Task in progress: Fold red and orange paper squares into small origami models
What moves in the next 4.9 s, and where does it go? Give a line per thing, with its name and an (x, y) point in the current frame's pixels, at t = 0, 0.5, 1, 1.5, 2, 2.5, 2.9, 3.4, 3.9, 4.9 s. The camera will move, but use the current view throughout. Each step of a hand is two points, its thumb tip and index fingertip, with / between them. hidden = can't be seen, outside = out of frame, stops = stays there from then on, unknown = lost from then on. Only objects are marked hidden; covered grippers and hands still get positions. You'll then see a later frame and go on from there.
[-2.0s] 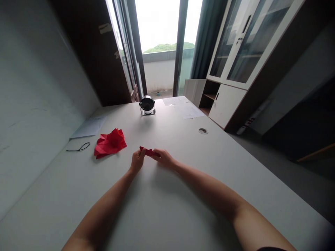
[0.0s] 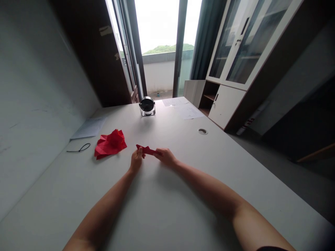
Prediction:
small red origami boat: (147, 150) (166, 131) (188, 132) (185, 131) stops
creased red paper square: (111, 143) (111, 143) (111, 143) (111, 143) (109, 143) (112, 141) (141, 139) (152, 145) (152, 147) (153, 156)
left hand: (141, 148)/(144, 155) (138, 147)/(141, 154) (140, 148)/(141, 154) (122, 144)/(124, 148) (118, 147)/(114, 146) (110, 145)/(111, 142) (144, 150)/(148, 147) (144, 152)/(146, 153) (131, 148)/(131, 147) (151, 163)/(152, 150)
right hand: (155, 154)/(157, 157) (174, 137)/(172, 139) (193, 133)/(194, 137) (190, 132)/(190, 135) (183, 133)/(184, 137) (181, 134)/(183, 138) (181, 134)/(182, 138) (170, 139)/(169, 140) (162, 149)/(165, 152) (155, 161)/(152, 152)

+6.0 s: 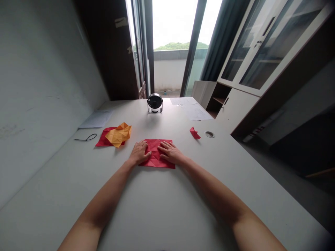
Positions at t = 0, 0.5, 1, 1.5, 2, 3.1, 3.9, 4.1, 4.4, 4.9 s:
left hand: (151, 153)/(150, 147) (148, 148)/(148, 146) (146, 149)/(145, 144) (146, 149)/(146, 148) (146, 147)/(147, 138) (140, 146)/(141, 146) (141, 145)/(140, 147) (141, 145)/(140, 146) (138, 142)/(138, 143) (153, 155)/(152, 145)
right hand: (160, 156)/(158, 147) (161, 156)/(158, 148) (162, 160)/(157, 154) (162, 161)/(157, 154) (162, 161)/(157, 154) (161, 162)/(156, 155) (161, 162)/(156, 155) (161, 161)/(156, 155) (161, 160)/(156, 153) (161, 155)/(160, 145)

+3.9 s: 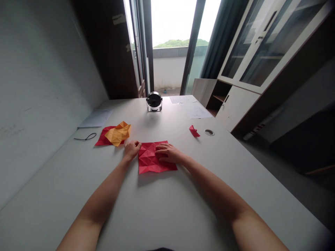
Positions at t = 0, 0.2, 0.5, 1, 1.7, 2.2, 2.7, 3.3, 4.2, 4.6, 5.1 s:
creased red paper square: (155, 157) (155, 157) (156, 155) (157, 152) (156, 150) stops
left hand: (141, 143)/(140, 146) (140, 144)/(140, 145) (137, 141)/(137, 142) (153, 153)/(152, 143) (152, 151)/(150, 142) (151, 152)/(151, 146) (147, 147)/(149, 147) (147, 143)/(145, 140) stops
right hand: (161, 160)/(155, 153) (161, 160)/(155, 153) (160, 158)/(156, 151) (160, 153)/(159, 143) (165, 147)/(164, 141) (163, 151)/(162, 145) (165, 147)/(164, 147) (169, 142)/(167, 139) (171, 142)/(168, 141) stops

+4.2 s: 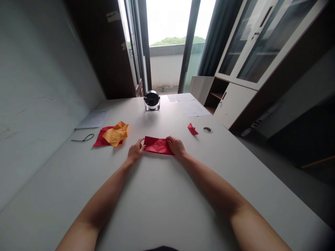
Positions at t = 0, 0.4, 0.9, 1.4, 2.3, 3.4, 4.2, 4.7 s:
left hand: (145, 146)/(144, 138) (144, 144)/(144, 138) (144, 144)/(146, 139) (154, 153)/(154, 144) (149, 149)/(147, 141) (153, 152)/(156, 147) (156, 156)/(156, 145) (150, 148)/(150, 146)
right hand: (169, 141)/(166, 140) (169, 141)/(166, 141) (167, 142)/(165, 142) (160, 147)/(158, 143) (165, 145)/(166, 138) (163, 146)/(160, 141) (162, 148)/(160, 141) (163, 146)/(164, 137)

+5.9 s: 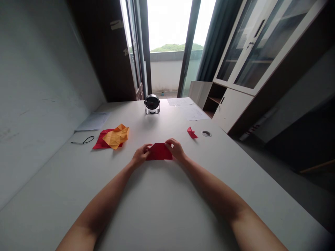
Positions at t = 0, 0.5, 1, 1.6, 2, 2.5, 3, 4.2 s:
creased red paper square: (159, 151) (158, 150) (157, 152) (155, 155) (154, 160) (152, 157) (153, 154) (160, 149)
left hand: (151, 151)/(152, 146) (152, 150)/(154, 150) (151, 149)/(153, 148) (153, 150)/(154, 147) (154, 152)/(155, 154) (150, 148)/(151, 152) (147, 146)/(147, 148) (150, 148)/(150, 149)
right hand: (167, 144)/(166, 145) (166, 143)/(165, 141) (164, 145)/(162, 145) (160, 150)/(159, 152) (159, 153)/(158, 155) (160, 151)/(160, 155) (164, 144)/(165, 149) (161, 148)/(159, 146)

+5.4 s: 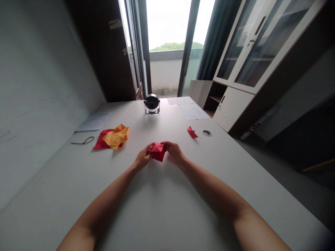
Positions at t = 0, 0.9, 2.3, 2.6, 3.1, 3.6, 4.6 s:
creased red paper square: (158, 151) (157, 150) (158, 158) (157, 161) (154, 155) (158, 158) (157, 143)
left hand: (154, 153)/(155, 143) (153, 153)/(155, 147) (155, 153)/(158, 151) (155, 151)/(154, 155) (150, 147)/(151, 151) (151, 149)/(152, 151) (151, 148)/(150, 148)
right hand: (164, 146)/(161, 145) (165, 151)/(159, 148) (160, 151)/(161, 153) (158, 153)/(161, 155) (161, 148)/(163, 152) (161, 147)/(165, 153) (165, 144)/(162, 144)

